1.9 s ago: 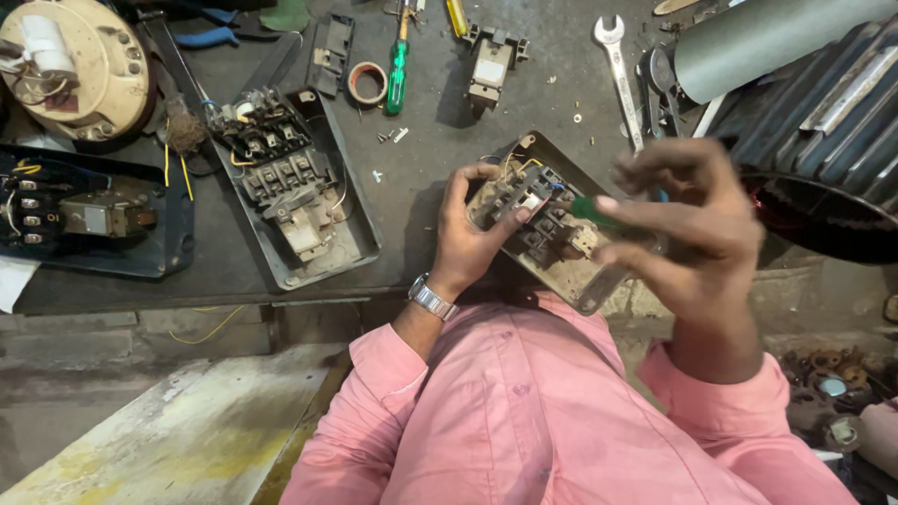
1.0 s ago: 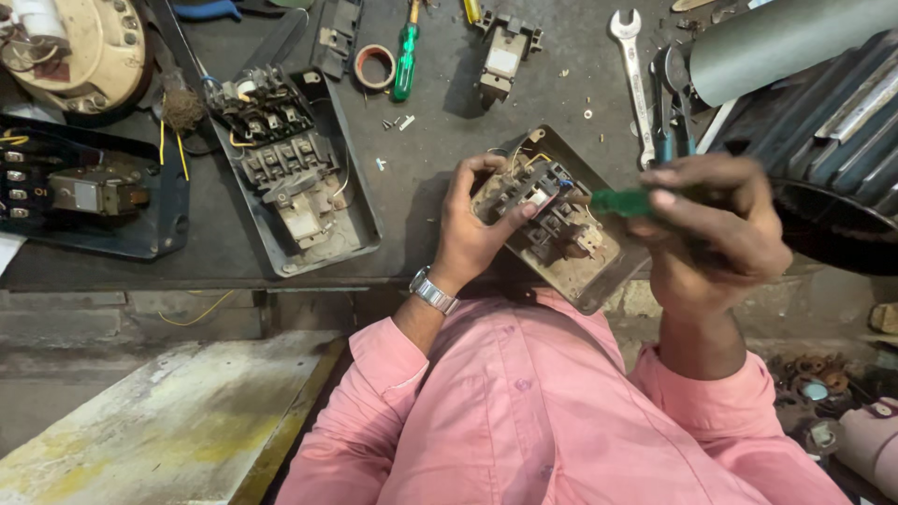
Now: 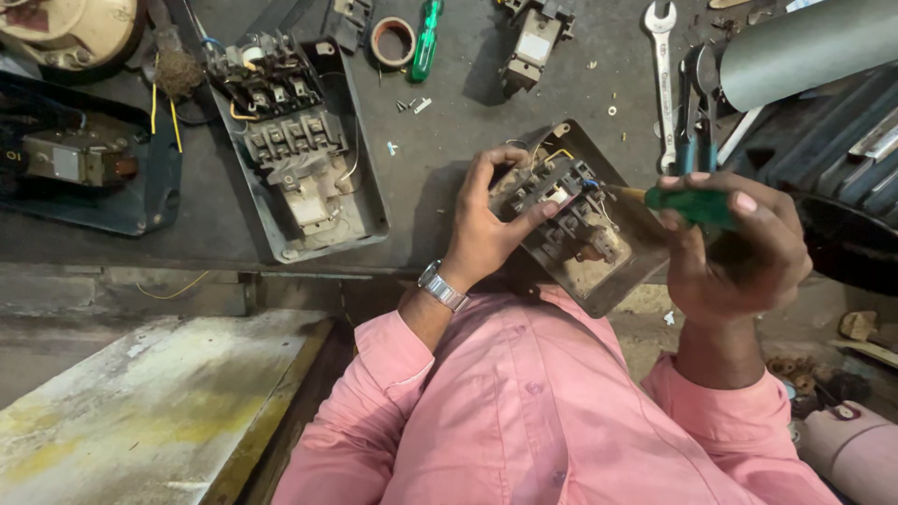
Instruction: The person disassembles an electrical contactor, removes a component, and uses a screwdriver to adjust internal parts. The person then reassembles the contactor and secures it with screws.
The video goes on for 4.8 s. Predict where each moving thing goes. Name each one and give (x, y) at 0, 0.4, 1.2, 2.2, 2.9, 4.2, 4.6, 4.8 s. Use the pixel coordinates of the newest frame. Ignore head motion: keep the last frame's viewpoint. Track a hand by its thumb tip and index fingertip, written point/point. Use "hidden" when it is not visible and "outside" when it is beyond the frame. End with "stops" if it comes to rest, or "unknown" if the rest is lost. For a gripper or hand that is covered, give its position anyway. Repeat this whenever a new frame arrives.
large green-handled screwdriver: (673, 201) (671, 200) (647, 201) hidden (684, 243) hidden hidden hidden
open metal contactor housing: (584, 224) (583, 223) (580, 217) (590, 239) (592, 241) stops
left hand: (554, 204)/(522, 158) (555, 202)/(521, 157) (551, 197)/(520, 154) (559, 209)/(533, 163) (558, 205)/(536, 161) (561, 206)/(537, 160) (558, 209)/(546, 180) (558, 209)/(551, 184)
right hand: (682, 205)/(741, 196) (678, 207)/(731, 189) (734, 209)/(685, 232) (645, 250)/(667, 206) (676, 287)/(679, 259) (700, 284)/(709, 257) (692, 277)/(704, 249) (676, 290)/(697, 251)

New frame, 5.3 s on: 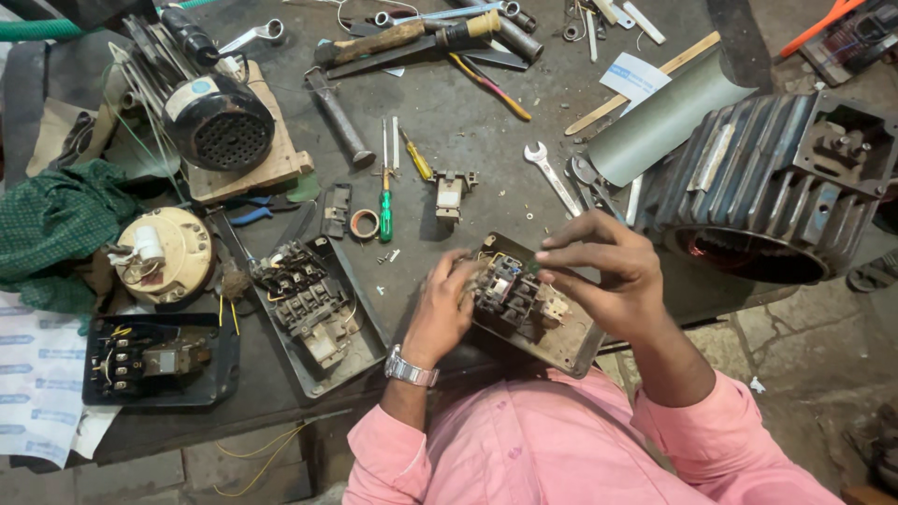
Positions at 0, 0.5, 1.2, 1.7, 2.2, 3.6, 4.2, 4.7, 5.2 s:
large green-handled screwdriver: hidden (539, 269) (540, 257) (540, 251) (524, 276) (589, 261) (683, 263) (684, 274) (666, 284)
open metal contactor housing: (536, 309) (535, 307) (539, 299) (539, 300) (535, 301) (549, 292) stops
gray relay block with colored wires: (495, 283) (501, 285) (498, 274) (496, 276) (493, 276) (453, 264) (429, 286) (414, 304) (426, 289)
left hand: (469, 297)/(482, 261) (476, 300)/(514, 247) (492, 301)/(505, 240) (477, 302)/(503, 241) (486, 299)/(501, 244) (456, 307)/(432, 235) (438, 322)/(403, 271) (372, 337)/(399, 296) (453, 311)/(388, 247)
right hand: (542, 276)/(541, 252) (541, 290)/(525, 258) (545, 271)/(533, 244) (534, 265)/(529, 230) (535, 284)/(529, 254) (608, 259)/(625, 229) (699, 265)/(731, 223) (660, 282)/(686, 243) (643, 282)/(653, 252)

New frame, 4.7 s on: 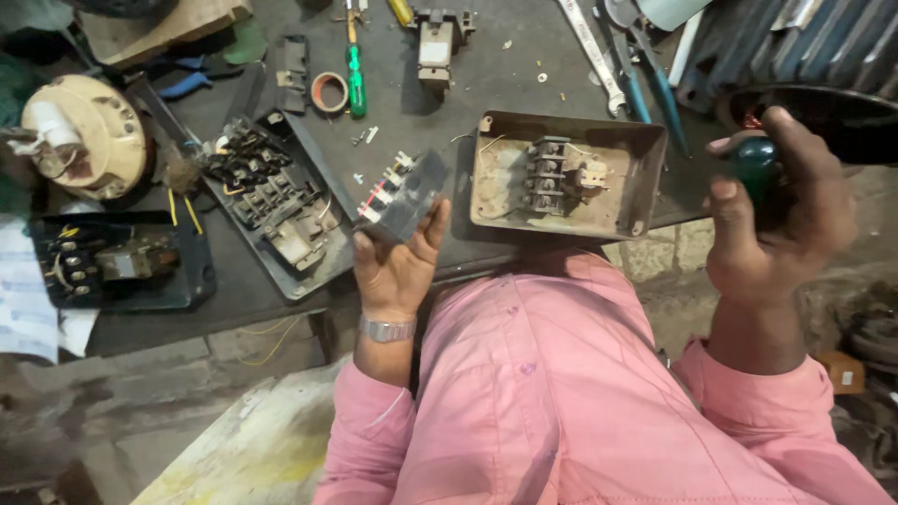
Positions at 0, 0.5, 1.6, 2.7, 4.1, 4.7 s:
large green-handled screwdriver: (755, 168) (728, 182) (608, 235) (459, 186) (491, 146) (486, 141)
open metal contactor housing: (567, 177) (567, 177) (559, 143) (476, 70) stops
gray relay block with colored wires: (404, 198) (417, 180) (436, 201) (448, 218) (463, 213) (463, 211)
left hand: (356, 240)/(387, 187) (452, 204)/(364, 128) (461, 233)/(393, 160) (465, 249)/(412, 179) (486, 243)/(450, 181) (485, 244)/(452, 179)
right hand: (720, 177)/(771, 124) (695, 177)/(721, 138) (586, 225)/(611, 229) (459, 194)/(447, 177) (547, 118)/(510, 135) (539, 123)/(492, 123)

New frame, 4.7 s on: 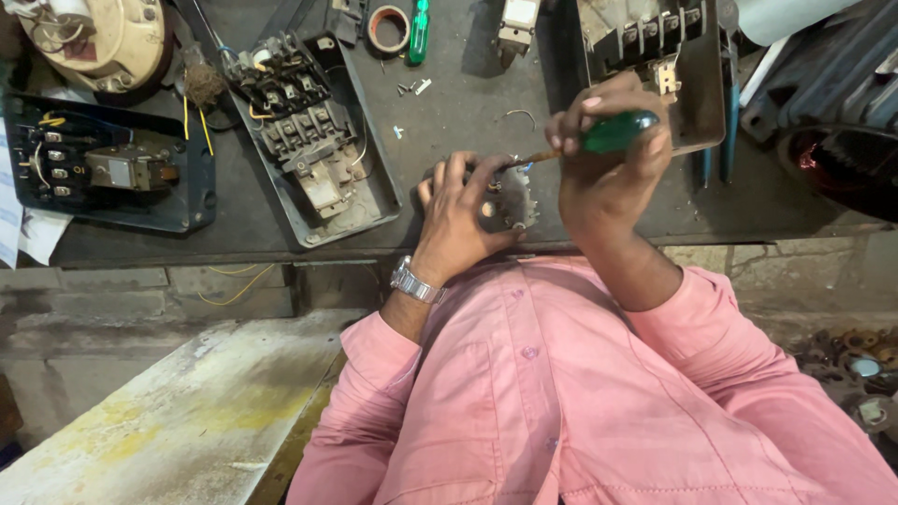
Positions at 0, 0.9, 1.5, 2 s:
large green-handled screwdriver: (589, 140) (568, 148) (555, 174) (578, 158)
right hand: (666, 140)/(597, 121) (602, 144)/(597, 87) (558, 208)/(570, 165) (578, 159)/(603, 109)

